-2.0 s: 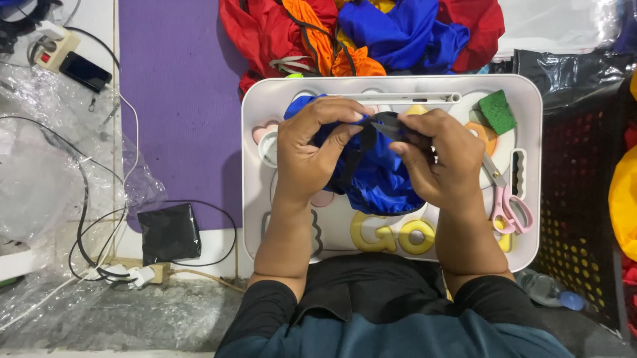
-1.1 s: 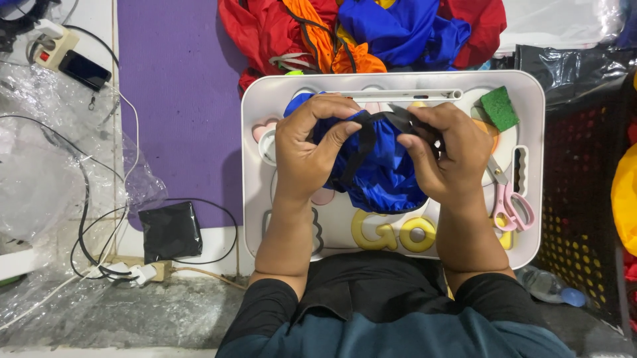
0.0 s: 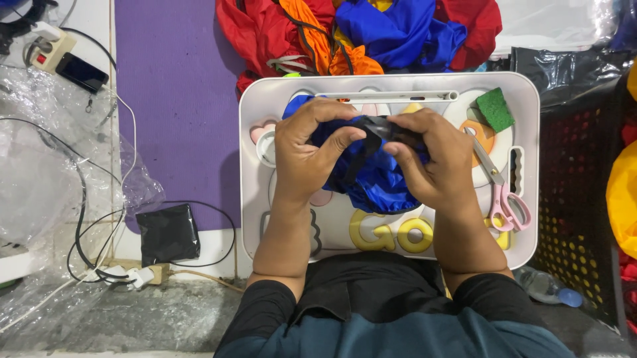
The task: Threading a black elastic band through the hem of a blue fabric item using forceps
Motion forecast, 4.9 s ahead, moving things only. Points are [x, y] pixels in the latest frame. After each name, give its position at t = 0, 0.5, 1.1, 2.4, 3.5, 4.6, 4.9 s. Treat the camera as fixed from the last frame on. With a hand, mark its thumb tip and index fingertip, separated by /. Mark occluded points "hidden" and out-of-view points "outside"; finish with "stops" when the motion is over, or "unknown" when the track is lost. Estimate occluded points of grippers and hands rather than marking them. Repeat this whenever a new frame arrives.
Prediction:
blue fabric cover with black elastic trim: [370, 164] [375, 167] [378, 163] [383, 164] [379, 156] [387, 166] [383, 133]
black thread snips: [396, 131] [414, 137] [422, 120] [425, 138] [465, 128] [417, 144] [461, 138]
left hand: [367, 129]/[357, 115] [381, 136]/[372, 122] [367, 121]/[369, 114] [378, 126]/[377, 115] [334, 124]/[344, 129] [368, 121]/[375, 127] [309, 117]/[304, 134]
right hand: [384, 142]/[390, 117] [391, 135]/[387, 122] [396, 129]/[406, 90] [392, 153]/[422, 116] [435, 111]/[429, 118] [402, 106]/[407, 114] [451, 98]/[464, 115]

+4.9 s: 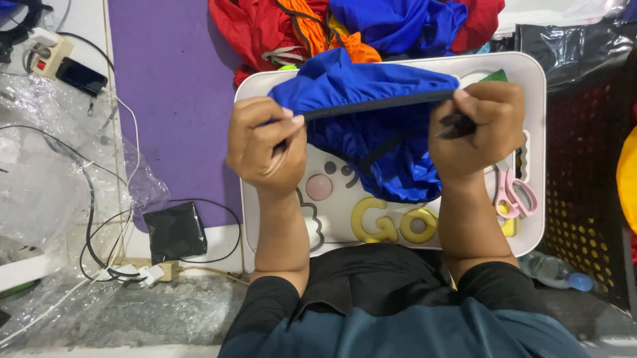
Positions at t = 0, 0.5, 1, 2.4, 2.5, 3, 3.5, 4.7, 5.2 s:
blue fabric cover with black elastic trim: [376, 124] [371, 122] [380, 140] [378, 133] [380, 130] [384, 143] [373, 146] [378, 152] [379, 144]
black thread snips: [458, 125] [488, 128] [466, 90] [463, 123] [481, 118] [457, 114] [473, 91] [404, 149] [411, 155]
left hand: [301, 111]/[295, 128] [284, 127]/[278, 148] [336, 118]/[335, 117] [306, 112]/[319, 136] [305, 123]/[306, 136] [343, 114]/[340, 105] [293, 117]/[301, 121] [361, 142]/[372, 137] [349, 119]/[353, 132]
right hand: [447, 84]/[460, 102] [479, 92]/[487, 100] [432, 89]/[432, 82] [465, 81]/[454, 96] [458, 81]/[472, 98] [413, 104]/[417, 98] [442, 91]/[442, 100] [387, 117]/[392, 111] [411, 117]/[418, 125]

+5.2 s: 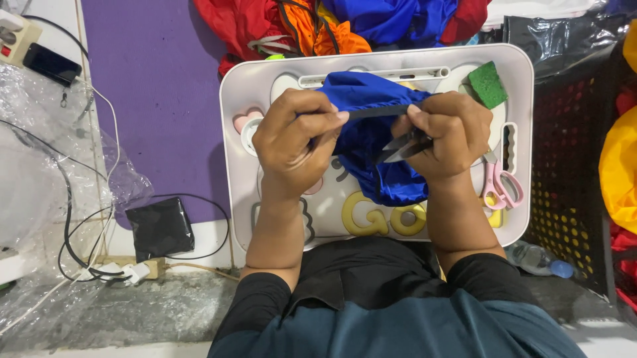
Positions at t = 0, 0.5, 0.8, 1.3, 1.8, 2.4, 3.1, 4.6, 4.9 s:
black thread snips: [406, 146] [412, 132] [414, 111] [382, 110] [388, 110] [441, 112] [418, 105] [388, 114] [389, 116]
left hand: [342, 107]/[347, 122] [366, 117]/[367, 109] [346, 107]/[351, 99] [343, 107]/[346, 100] [347, 107]/[348, 102] [370, 115]/[374, 101] [310, 103]/[308, 128] [350, 109]/[354, 93] [350, 108]/[356, 96]
right hand: [406, 106]/[413, 114] [377, 113]/[394, 98] [394, 122]/[400, 87] [374, 119]/[386, 93] [377, 118]/[390, 97] [417, 99]/[421, 89] [414, 117]/[417, 83] [376, 114]/[388, 93] [377, 119]/[389, 100]

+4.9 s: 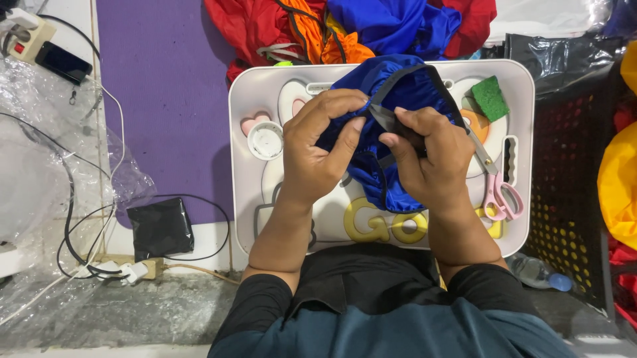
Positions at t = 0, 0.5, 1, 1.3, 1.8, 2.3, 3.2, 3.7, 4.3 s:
black thread snips: [398, 125] [410, 116] [439, 140] [450, 148] [455, 152] [439, 158] [448, 156] [448, 148] [431, 120]
left hand: [362, 116]/[369, 105] [361, 117]/[368, 106] [375, 141]/[397, 123] [354, 128]/[379, 109] [329, 123]/[338, 126] [313, 119]/[311, 110] [348, 122]/[321, 70] [342, 124]/[363, 106] [338, 121]/[345, 68]
right hand: [386, 127]/[399, 110] [399, 125]/[409, 101] [406, 130]/[420, 101] [415, 116]/[420, 113] [430, 112]/[434, 117] [418, 125]/[422, 125] [418, 123]/[438, 120] [437, 117]/[438, 116] [413, 138]/[442, 92]

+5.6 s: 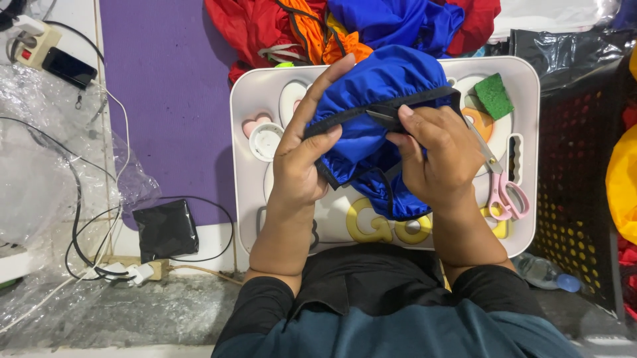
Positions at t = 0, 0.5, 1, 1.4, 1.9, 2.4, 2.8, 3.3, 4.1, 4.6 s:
blue fabric cover with black elastic trim: [378, 129] [382, 129] [391, 139] [386, 147] [387, 151] [388, 157] [379, 153] stops
black thread snips: [392, 120] [421, 125] [463, 134] [483, 116] [459, 125] [444, 117] [436, 98] [398, 124] [390, 121] [418, 117]
left hand: [341, 140]/[347, 63] [358, 144]/[360, 67] [357, 127]/[349, 113] [316, 105]/[319, 109] [336, 109]/[339, 113] [365, 122]/[379, 122] [347, 109]/[364, 111] [343, 107]/[360, 109] [353, 114]/[367, 111] [352, 113]/[366, 110]
right hand: [387, 126]/[403, 114] [413, 135]/[442, 113] [439, 107]/[443, 104] [444, 109]/[448, 104] [435, 107]/[439, 108] [416, 102]/[419, 99] [408, 119]/[443, 67] [390, 136]/[403, 104] [388, 130]/[397, 103] [407, 130]/[416, 95]

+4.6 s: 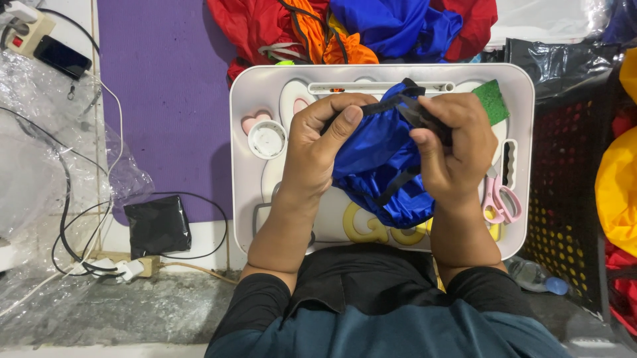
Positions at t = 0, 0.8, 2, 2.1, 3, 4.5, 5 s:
black thread snips: [423, 118] [411, 117] [401, 125] [401, 125] [427, 122] [410, 137] [411, 132]
right hand: [412, 130]/[421, 97] [400, 128]/[413, 99] [393, 134]/[403, 106] [393, 134]/[403, 106] [414, 132]/[426, 100] [399, 142]/[408, 117] [399, 137]/[412, 111]

